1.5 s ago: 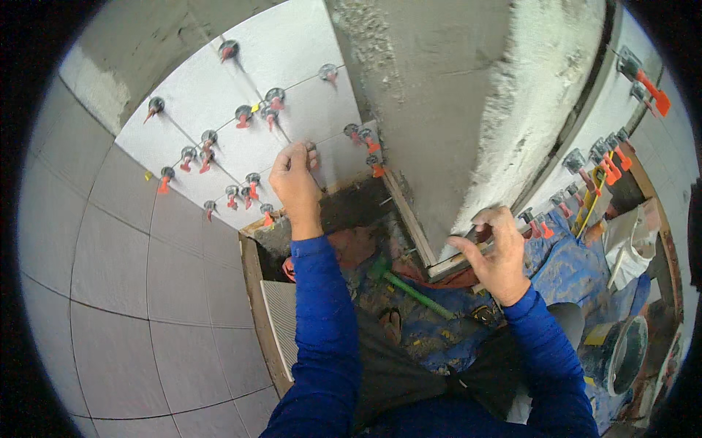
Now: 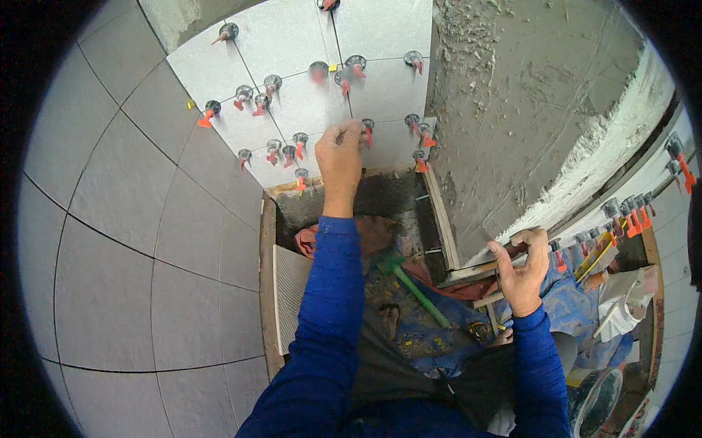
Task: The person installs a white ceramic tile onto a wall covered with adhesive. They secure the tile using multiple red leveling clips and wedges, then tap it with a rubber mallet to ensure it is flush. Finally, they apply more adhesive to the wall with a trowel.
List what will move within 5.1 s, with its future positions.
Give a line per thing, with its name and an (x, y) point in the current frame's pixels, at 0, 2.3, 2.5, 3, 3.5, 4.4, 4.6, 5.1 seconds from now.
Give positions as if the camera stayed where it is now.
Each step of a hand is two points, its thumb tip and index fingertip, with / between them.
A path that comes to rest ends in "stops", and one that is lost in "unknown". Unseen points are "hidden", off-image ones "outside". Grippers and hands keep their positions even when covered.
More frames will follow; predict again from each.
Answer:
trowel with blue and white handle: hidden outside outside outside (581, 281) (407, 120) (404, 113) (398, 110)
left hand: (357, 124)/(361, 126) (376, 194)/(369, 191) (374, 199)/(364, 207) (411, 191)/(409, 205) (436, 268)/(455, 255) (414, 107)/(438, 124) (409, 105)/(437, 122) (405, 100)/(436, 118)
right hand: (494, 245)/(516, 242) outside outside outside (521, 379)/(579, 320) (461, 191)/(448, 151) (458, 186)/(449, 153) (451, 173)/(447, 145)

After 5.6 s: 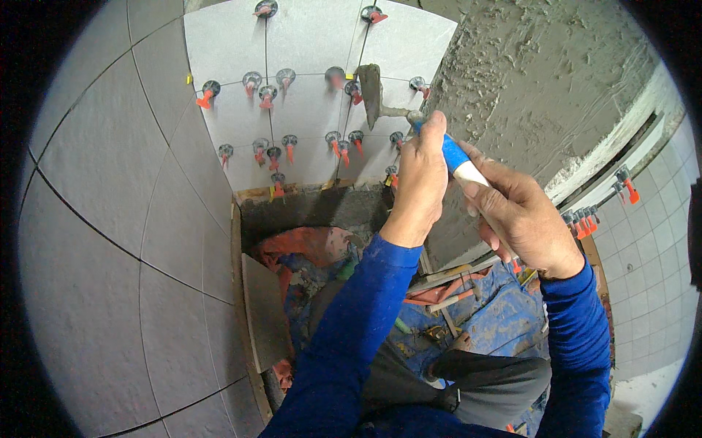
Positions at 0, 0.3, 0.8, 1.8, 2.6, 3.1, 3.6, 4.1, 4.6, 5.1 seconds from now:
trowel with blue and white handle: (422, 125) (422, 124) (423, 121) (590, 360) outside hidden hidden hidden hidden hidden
left hand: (435, 114)/(454, 140) (432, 115)/(453, 140) (431, 113)/(456, 139) (503, 301)/(498, 290) (400, 200)/(394, 213) (388, 154)/(383, 166) (365, 127)/(365, 126) (358, 120)/(354, 114) (347, 125)/(337, 115) (348, 124)/(336, 115)
right hand: (471, 190)/(462, 162) (470, 191)/(462, 159) (471, 193)/(463, 153) (551, 353)/(555, 351) outside (522, 418)/(523, 421) (441, 152)/(460, 122) (409, 87)/(425, 82) (404, 91)/(419, 82) (405, 94)/(424, 82)

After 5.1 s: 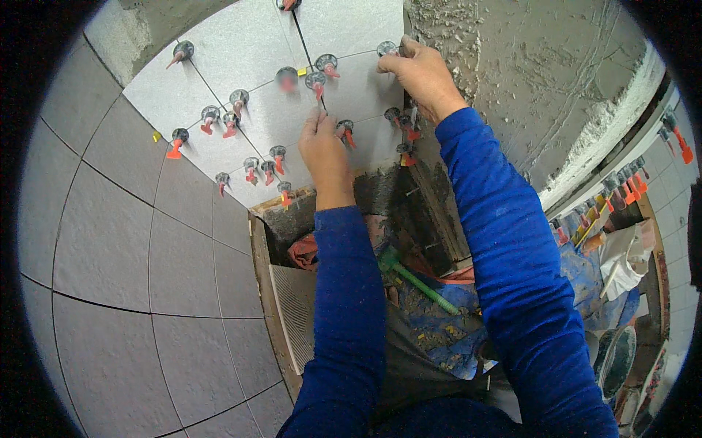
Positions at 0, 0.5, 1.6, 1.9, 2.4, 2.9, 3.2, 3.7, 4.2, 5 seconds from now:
green rubber mallet: (415, 280) (415, 280) (415, 280) (408, 282) (403, 278) (395, 195) (439, 177) (428, 169) (444, 163) (453, 161)
left hand: (329, 117)/(319, 109) (327, 116)/(318, 108) (283, 141)/(281, 122) (286, 136)/(289, 128) (374, 246)/(387, 227) (411, 144)/(421, 159) (436, 97)/(452, 121) (424, 77)/(445, 104) (424, 65)/(450, 95) (428, 62)/(449, 91)
right hand: (379, 65)/(403, 44) (379, 64)/(389, 52) (445, 329)/(452, 322) (439, 314)/(444, 305) (414, 303)/(416, 290) (424, 251)/(476, 176) (408, 277)/(461, 213) (401, 253)/(450, 199) (417, 246)/(468, 197) (432, 245)/(478, 198)

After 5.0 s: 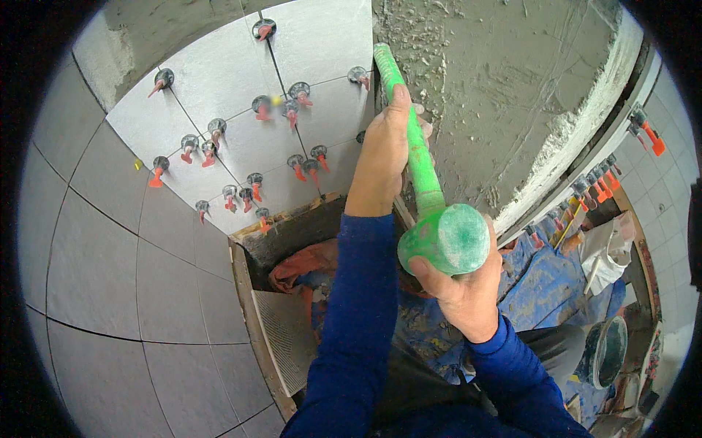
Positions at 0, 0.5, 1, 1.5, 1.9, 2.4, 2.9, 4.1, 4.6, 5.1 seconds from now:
green rubber mallet: (424, 181) (438, 177) (455, 170) (455, 164) (459, 160) (435, 167) (451, 164) (462, 159) (433, 171) (439, 166)
left hand: (397, 87)/(418, 113) (407, 85)/(423, 109) (428, 88)/(435, 110) (426, 80)/(429, 93) (419, 74)/(426, 93) (408, 80)/(416, 98) (420, 81)/(427, 95) (418, 72)/(420, 83) (405, 73)/(410, 87) (406, 68)/(412, 82)
right hand: (408, 264)/(449, 215) (430, 258)/(464, 214) (465, 232)/(475, 217) (461, 233)/(478, 215) (458, 234)/(480, 209) (421, 254)/(455, 213) (446, 231)/(472, 215) (474, 224)/(487, 209) (423, 244)/(447, 229) (426, 235)/(450, 222)

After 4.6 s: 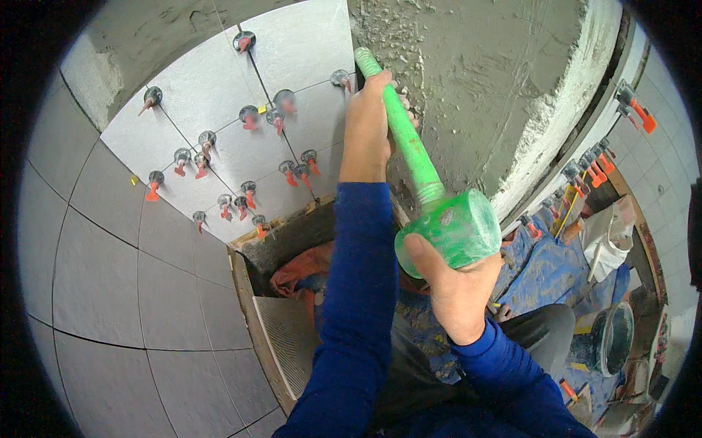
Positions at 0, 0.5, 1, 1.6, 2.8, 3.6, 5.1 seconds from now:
green rubber mallet: (421, 168) (420, 163) (433, 161) (445, 162) (439, 159) (433, 158) (403, 185)
left hand: (386, 72)/(393, 86) (387, 68)/(394, 81) (386, 65)/(402, 81) (383, 62)/(402, 82) (388, 65)/(405, 84) (388, 71)/(400, 86) (395, 102)/(394, 107)
right hand: (410, 241)/(435, 224) (412, 231)/(436, 217) (432, 221)/(456, 206) (477, 211)/(466, 198) (470, 221)/(469, 200) (432, 225)/(455, 208) (395, 259)/(419, 224)

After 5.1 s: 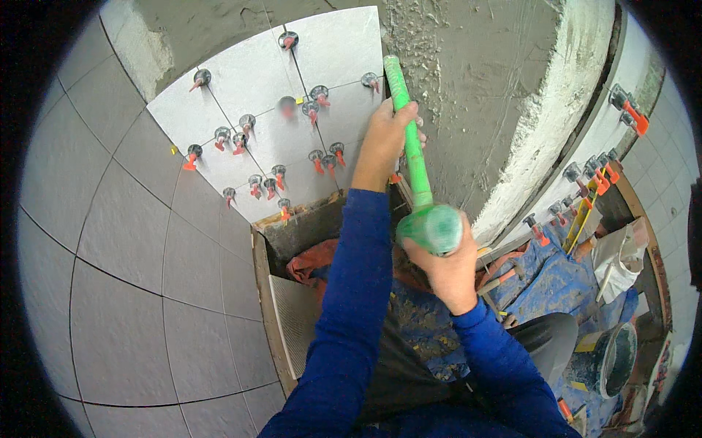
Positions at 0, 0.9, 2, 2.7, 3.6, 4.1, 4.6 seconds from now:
green rubber mallet: (418, 175) (449, 305) (447, 315) stops
left hand: (417, 104)/(416, 109) (467, 291)/(453, 286) (294, 76)/(260, 85) (263, 39)/(263, 30) (280, 41)/(285, 28) stops
right hand: (406, 242)/(431, 214) (427, 318)/(437, 314) (466, 270)/(473, 265) (474, 255)/(476, 242) (341, 25)/(374, 17) (358, 14)/outside (359, 16)/(382, 4)

